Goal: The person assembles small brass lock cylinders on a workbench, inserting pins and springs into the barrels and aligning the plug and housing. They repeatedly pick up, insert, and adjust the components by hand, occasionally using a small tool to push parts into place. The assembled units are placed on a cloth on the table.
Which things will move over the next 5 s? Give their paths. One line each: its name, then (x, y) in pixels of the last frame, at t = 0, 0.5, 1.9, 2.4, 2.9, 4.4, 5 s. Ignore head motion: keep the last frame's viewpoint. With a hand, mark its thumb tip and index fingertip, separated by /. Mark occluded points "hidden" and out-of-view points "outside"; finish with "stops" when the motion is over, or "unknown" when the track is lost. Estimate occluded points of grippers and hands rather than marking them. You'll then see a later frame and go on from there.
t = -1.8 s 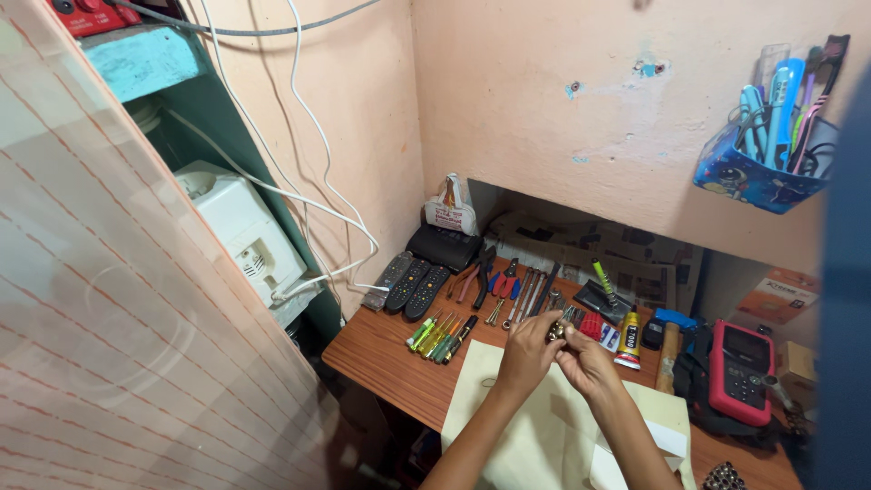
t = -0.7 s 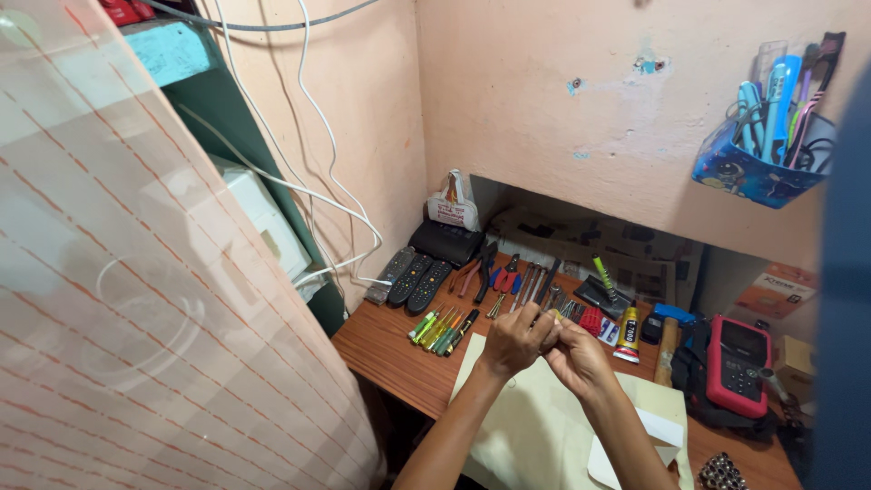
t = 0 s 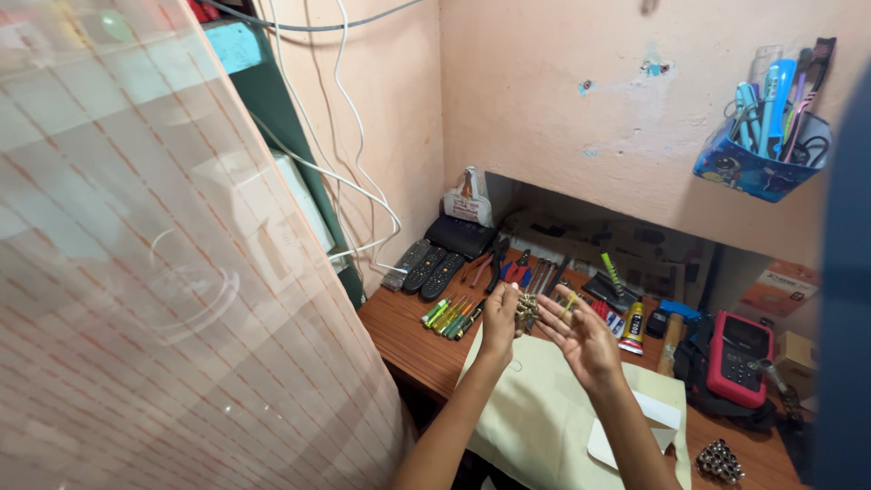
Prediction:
bunch of small brass cylinders: (525, 312) (520, 317) (533, 329) (521, 323) (522, 324) (523, 331) (516, 314)
yellow rubber band: (570, 302) (548, 312) hidden hidden hidden (549, 334) (544, 321)
left hand: (513, 286)/(519, 303) (509, 291)/(513, 306) (520, 306)/(522, 321) (503, 299)/(514, 305) (505, 301)/(518, 312) (517, 294)/(527, 318) (490, 286)/(507, 298)
right hand: (579, 308)/(559, 290) (550, 329)/(551, 305) (522, 338)/(533, 318) (519, 344)/(535, 313) (521, 339)/(531, 310) (595, 360)/(592, 379) (526, 341)/(535, 289)

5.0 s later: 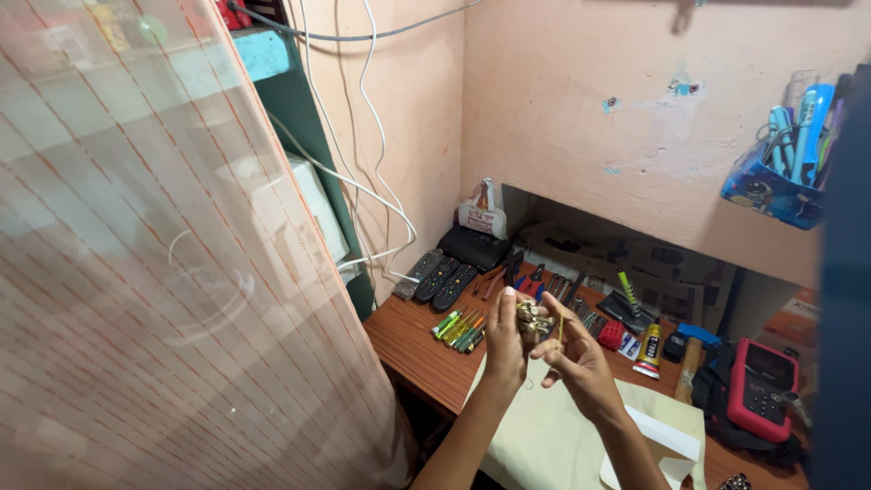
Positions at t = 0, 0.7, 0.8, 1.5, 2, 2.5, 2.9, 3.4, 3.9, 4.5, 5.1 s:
bunch of small brass cylinders: (532, 321) (559, 340) (563, 346) (555, 336) (573, 328) (573, 331) (572, 336) (577, 337) (574, 334) (569, 335) (570, 340)
yellow rubber band: (561, 329) (553, 339) (557, 345) (567, 336) (575, 330) (577, 333) (577, 336) (582, 336) (571, 333) (569, 334) (570, 340)
left hand: (507, 292)/(524, 305) (541, 321)/(539, 332) (551, 322)/(544, 334) (535, 311)/(550, 331) (566, 329)/(562, 302) (563, 334)/(560, 303) (557, 332)/(564, 313) (563, 345)/(567, 319) (553, 344)/(553, 335) (560, 352)/(553, 352) (559, 359)/(555, 358)
right hand: (542, 348)/(552, 296) (540, 347)/(555, 319) (539, 354)/(561, 322) (556, 336)/(555, 325) (584, 334)/(581, 322) (591, 332)/(578, 319) (597, 333)/(579, 321) (600, 329)/(581, 319) (599, 340)/(576, 305) (581, 341)/(575, 304) (579, 353)/(576, 312)

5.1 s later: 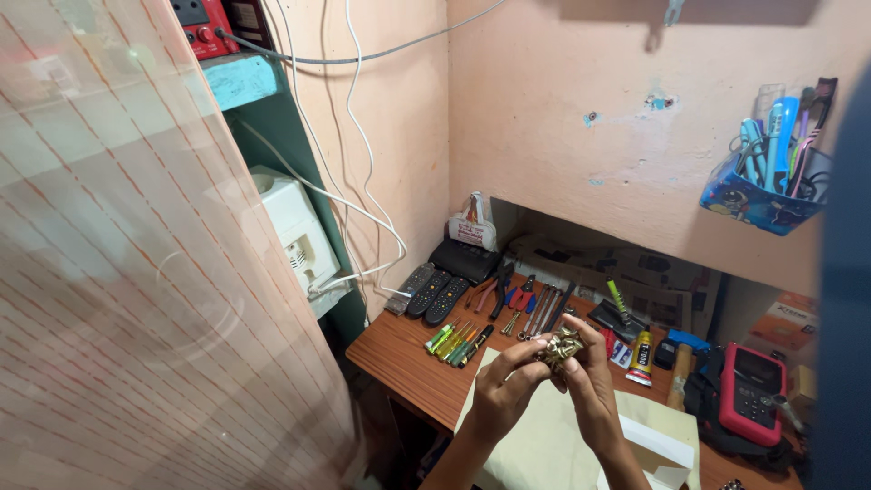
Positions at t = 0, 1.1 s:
left hand: (551, 368)/(546, 367) (560, 351)/(547, 331)
right hand: (570, 361)/(567, 321) (562, 342)/(563, 321)

